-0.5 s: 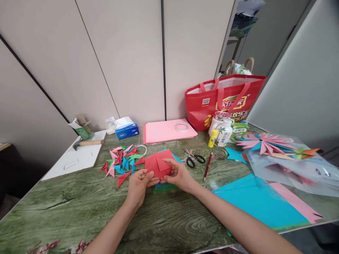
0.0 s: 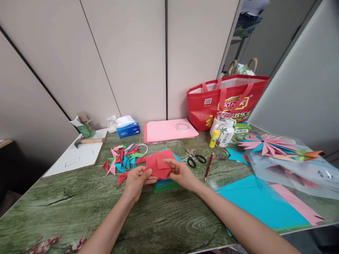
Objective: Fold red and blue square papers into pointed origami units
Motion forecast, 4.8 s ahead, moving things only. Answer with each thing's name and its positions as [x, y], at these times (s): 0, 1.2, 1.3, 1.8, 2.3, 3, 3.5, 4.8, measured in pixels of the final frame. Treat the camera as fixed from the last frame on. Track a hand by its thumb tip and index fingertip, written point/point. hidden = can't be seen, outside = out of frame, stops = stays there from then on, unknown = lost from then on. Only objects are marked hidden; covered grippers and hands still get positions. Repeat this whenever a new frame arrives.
red origami paper: [158, 168] [159, 180] [159, 181] [166, 186] [167, 185] [158, 179] [156, 176] [165, 187]
left hand: [155, 171]/[152, 171] [161, 174]/[162, 178] [162, 175]/[161, 180] [168, 181]/[169, 189] [167, 180]/[168, 189] [162, 175]/[157, 181] [159, 173]/[155, 181] [171, 184]/[167, 187]
right hand: [167, 176]/[162, 163] [161, 172]/[162, 178] [162, 172]/[165, 180] [165, 167]/[164, 169] [165, 166]/[167, 171] [165, 177]/[159, 167] [163, 183]/[155, 166] [165, 169]/[165, 172]

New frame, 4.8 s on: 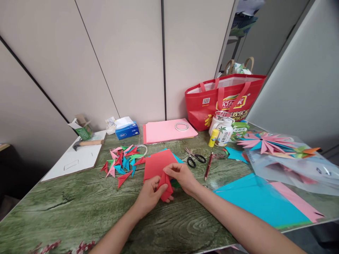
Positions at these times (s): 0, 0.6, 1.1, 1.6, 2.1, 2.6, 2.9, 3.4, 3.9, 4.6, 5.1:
red origami paper: [165, 188] [164, 185] [165, 185] [164, 186] [168, 189] [167, 189] [167, 187] [166, 187] [166, 187] [167, 189] [170, 194]
left hand: [171, 184]/[168, 188] [168, 182]/[166, 184] [168, 182]/[171, 188] [168, 183]/[170, 188] [171, 189]/[173, 195] [172, 188]/[173, 195] [172, 187]/[172, 193] [171, 185]/[170, 190] [172, 185]/[172, 190] [171, 187]/[173, 190] [177, 191]/[178, 198]
right hand: [165, 170]/[165, 173] [164, 176]/[164, 168] [164, 175]/[164, 168] [164, 177]/[163, 174] [167, 168]/[165, 171] [167, 167]/[164, 172] [165, 166]/[164, 173] [164, 170]/[167, 176] [165, 169]/[168, 181] [166, 169]/[171, 181] [168, 169]/[172, 179]

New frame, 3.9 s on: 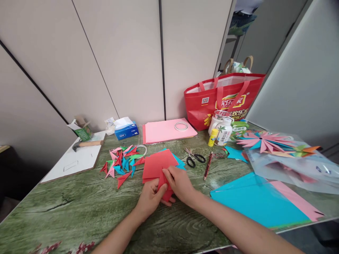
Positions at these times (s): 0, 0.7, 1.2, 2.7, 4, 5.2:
red origami paper: [165, 187] [166, 189] [170, 195] [159, 173] [159, 180] [160, 182]
left hand: [171, 185]/[171, 190] [170, 187]/[172, 191] [176, 191]/[177, 198] [155, 174]/[151, 168] [157, 177]/[157, 174] [159, 178]/[157, 177]
right hand: [164, 170]/[168, 181] [165, 169]/[170, 181] [167, 169]/[171, 179] [162, 175]/[165, 161] [161, 175]/[157, 173] [160, 178]/[158, 176]

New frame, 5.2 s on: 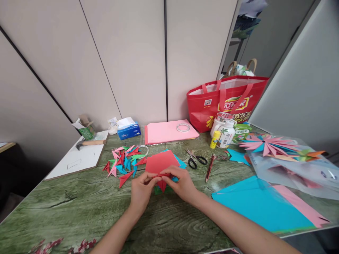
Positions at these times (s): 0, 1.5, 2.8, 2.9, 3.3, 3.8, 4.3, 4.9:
red origami paper: [162, 182] [159, 174] [161, 175] [161, 174] [158, 174] [157, 177] [155, 179] [154, 184]
left hand: [161, 178]/[159, 177] [154, 171]/[158, 168] [164, 179]/[164, 183] [163, 177]/[164, 181] [160, 175]/[160, 172] [162, 176]/[159, 172] [157, 177]/[154, 174] [156, 179]/[155, 176]
right hand: [162, 178]/[160, 176] [166, 176]/[165, 179] [161, 177]/[164, 181] [161, 177]/[164, 179] [163, 176]/[161, 172] [162, 178]/[163, 179] [161, 180]/[160, 177] [161, 182]/[163, 184]

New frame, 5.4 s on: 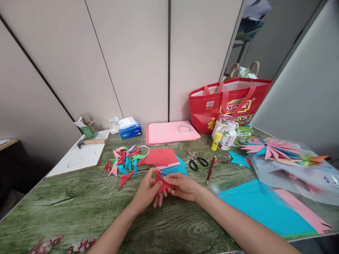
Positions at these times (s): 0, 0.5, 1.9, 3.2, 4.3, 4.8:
red origami paper: [162, 182] [162, 183] [162, 174] [164, 175] [163, 181] [162, 182]
left hand: [166, 180]/[163, 177] [169, 183]/[167, 178] [165, 178]/[163, 177] [164, 177]/[162, 186] stops

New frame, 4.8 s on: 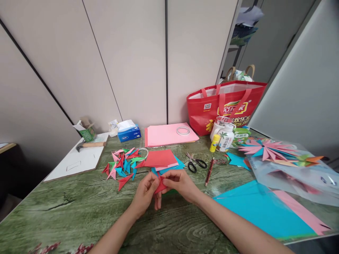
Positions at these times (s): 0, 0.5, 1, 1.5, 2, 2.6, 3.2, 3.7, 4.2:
red origami paper: [160, 184] [162, 177] [161, 180] [161, 182] [166, 174] [164, 179] [165, 179] [166, 178] [166, 176]
left hand: [161, 181]/[160, 186] [159, 176]/[160, 184] [162, 180]/[161, 181] [162, 179]/[159, 180] [161, 180]/[159, 174] [160, 183]/[159, 181] [160, 181]/[160, 184] [161, 182]/[163, 179] [163, 181]/[163, 178]
right hand: [163, 182]/[161, 181] [165, 177]/[164, 173] [163, 178]/[162, 178] [160, 184]/[159, 179] [165, 176]/[164, 171] [162, 183]/[162, 179] [162, 183]/[163, 180] [162, 181]/[164, 181] [163, 180]/[163, 175]

